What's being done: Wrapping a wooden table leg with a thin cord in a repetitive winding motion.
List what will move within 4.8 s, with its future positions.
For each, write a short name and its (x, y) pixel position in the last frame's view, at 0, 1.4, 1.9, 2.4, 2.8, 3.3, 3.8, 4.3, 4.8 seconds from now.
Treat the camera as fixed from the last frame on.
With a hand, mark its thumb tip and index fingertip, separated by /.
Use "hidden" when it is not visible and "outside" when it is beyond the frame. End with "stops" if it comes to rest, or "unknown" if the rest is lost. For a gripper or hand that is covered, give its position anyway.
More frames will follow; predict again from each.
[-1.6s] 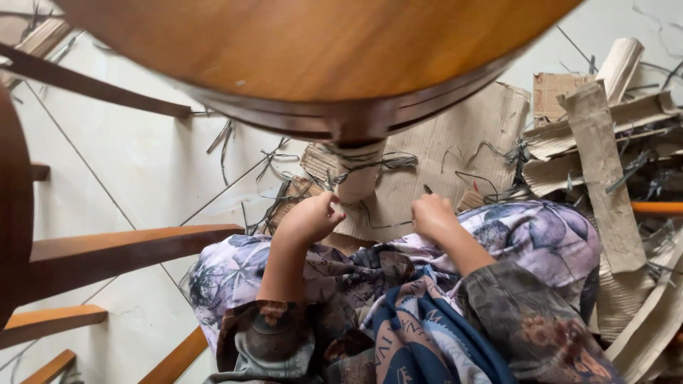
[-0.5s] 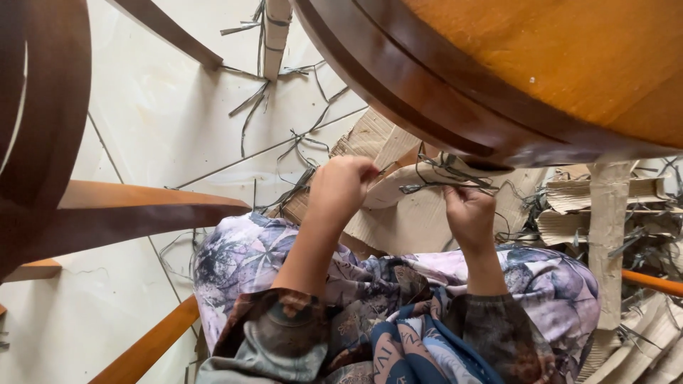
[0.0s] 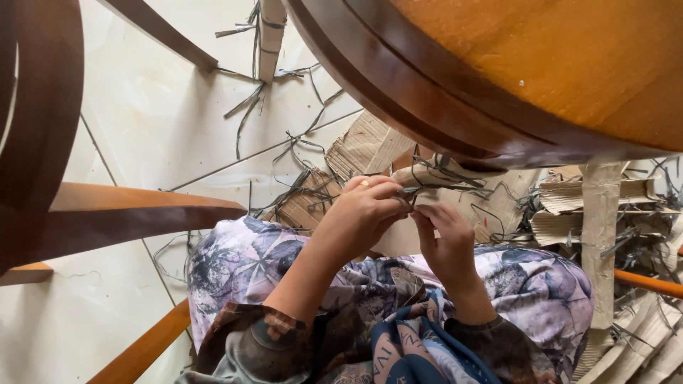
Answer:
dark gray plastic cord: (411, 194) (408, 193) (396, 202) (397, 202) (406, 191) (412, 191) stops
left hand: (405, 216)/(404, 216) (403, 198)/(395, 191) (389, 217)/(385, 201) (391, 208)/(393, 209) (385, 197)/(387, 201) (412, 210)/(403, 214) (419, 213)/(419, 212) (419, 200)/(425, 199) (416, 199)/(422, 203)
right hand: (411, 209)/(410, 207) (406, 204)/(403, 205) (402, 210)/(398, 208) (400, 209)/(398, 205) (424, 190)/(422, 188) (430, 189)/(428, 191) (429, 188)/(434, 188) (430, 198)/(433, 190) (420, 203)/(429, 190)

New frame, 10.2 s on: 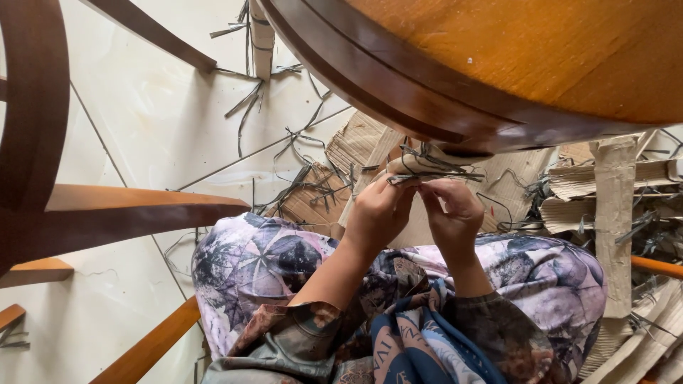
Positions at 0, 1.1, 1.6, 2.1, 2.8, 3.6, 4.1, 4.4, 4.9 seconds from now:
left hand: (413, 184)/(417, 183) (402, 186)/(409, 188) (421, 186)/(410, 189) (411, 192)/(400, 191) (398, 190)/(383, 181) (376, 247)/(368, 232) (409, 240)/(429, 223) (428, 238)/(457, 233) (408, 212)/(433, 192)
right hand: (421, 187)/(423, 185) (419, 184)/(414, 183) (419, 190)/(417, 183) (414, 189)/(413, 187) (453, 176)/(459, 180) (476, 253)/(476, 240) (453, 311)/(452, 311) (446, 311)/(447, 310) (443, 297)/(444, 296)

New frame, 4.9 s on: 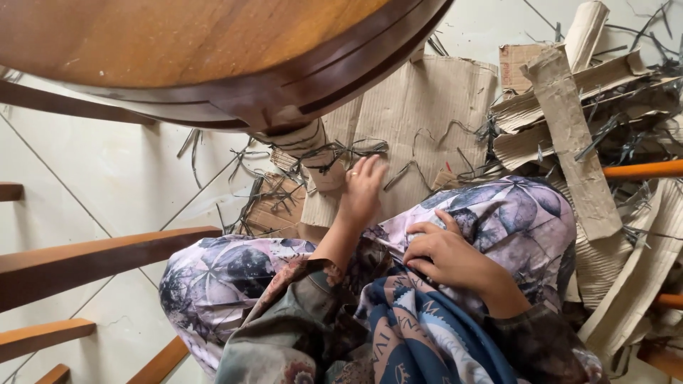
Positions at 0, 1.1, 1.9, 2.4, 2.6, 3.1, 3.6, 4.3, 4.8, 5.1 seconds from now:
dark gray plastic cord: (408, 171) (322, 203) (331, 181) (345, 145) (336, 149) (324, 165) (332, 193) (346, 195) (337, 197) (335, 196)
left hand: (369, 193)/(385, 167) (305, 202)/(310, 197) (285, 184)/(289, 179) (293, 165)/(288, 134) (301, 159)/(300, 118) (314, 186)/(316, 182) (345, 190)/(342, 190) stops
right hand: (407, 265)/(409, 264) (360, 206)/(354, 208) (400, 189)/(396, 189) (384, 148)/(380, 143) (349, 137)/(351, 143) (358, 163)/(360, 167) (345, 207)/(346, 209) (396, 210)/(401, 214) (399, 157)/(395, 160) (360, 215)/(362, 223)

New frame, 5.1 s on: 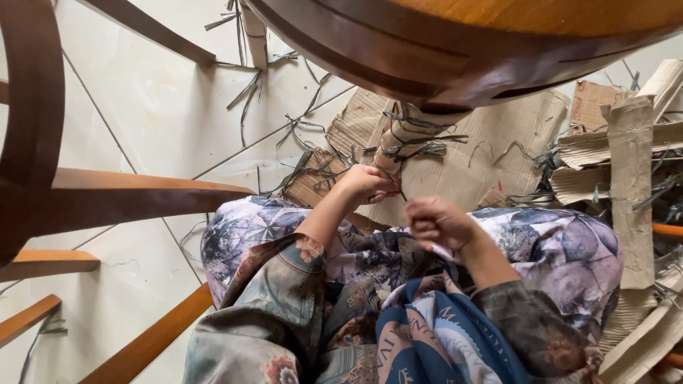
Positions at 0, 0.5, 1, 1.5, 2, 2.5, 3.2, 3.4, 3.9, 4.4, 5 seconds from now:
dark gray plastic cord: (400, 188) (403, 191) (411, 193) (415, 190) (404, 196) (400, 189) (402, 188) (400, 190) (393, 184) (384, 188) (390, 168)
left hand: (399, 189)/(392, 184) (400, 189)/(395, 183) (409, 197)/(409, 194) (413, 186)/(415, 184) (406, 206)/(401, 202) (396, 194)/(392, 190) (404, 189)/(396, 187) (404, 192)/(398, 190) (404, 198)/(401, 197) (384, 192)/(384, 196) (369, 163)/(376, 162)
right hand: (413, 213)/(414, 221) (425, 233)/(428, 242) (402, 242)/(393, 245) (394, 265)/(394, 270) (406, 178)/(404, 163) (402, 201)/(407, 200) (411, 193)/(420, 187) (405, 185)/(415, 177) (398, 183)/(398, 174) (389, 192)/(398, 206) (413, 163)/(419, 178)

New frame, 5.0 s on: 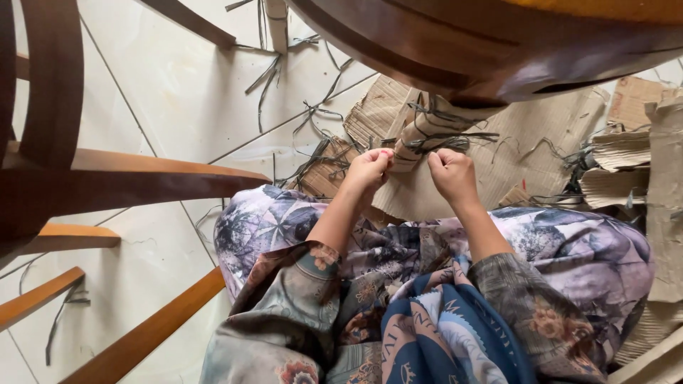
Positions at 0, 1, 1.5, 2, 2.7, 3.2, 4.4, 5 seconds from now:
dark gray plastic cord: (408, 159) (418, 162) (419, 171) (421, 166) (416, 171) (411, 172) (413, 165) (416, 161)
left hand: (387, 152)/(394, 151) (418, 166)/(416, 166) (418, 169)/(416, 163) (417, 171)/(415, 165) (413, 171)/(410, 168) (410, 171)/(411, 167) (411, 172)/(409, 170) (395, 164)/(393, 162)
right hand: (433, 154)/(438, 170) (443, 166)/(452, 183) (415, 190)/(415, 207) (422, 166)/(421, 170) (418, 165)/(416, 161) (417, 168)/(418, 163) (415, 172)/(413, 168) (435, 159)/(438, 151)

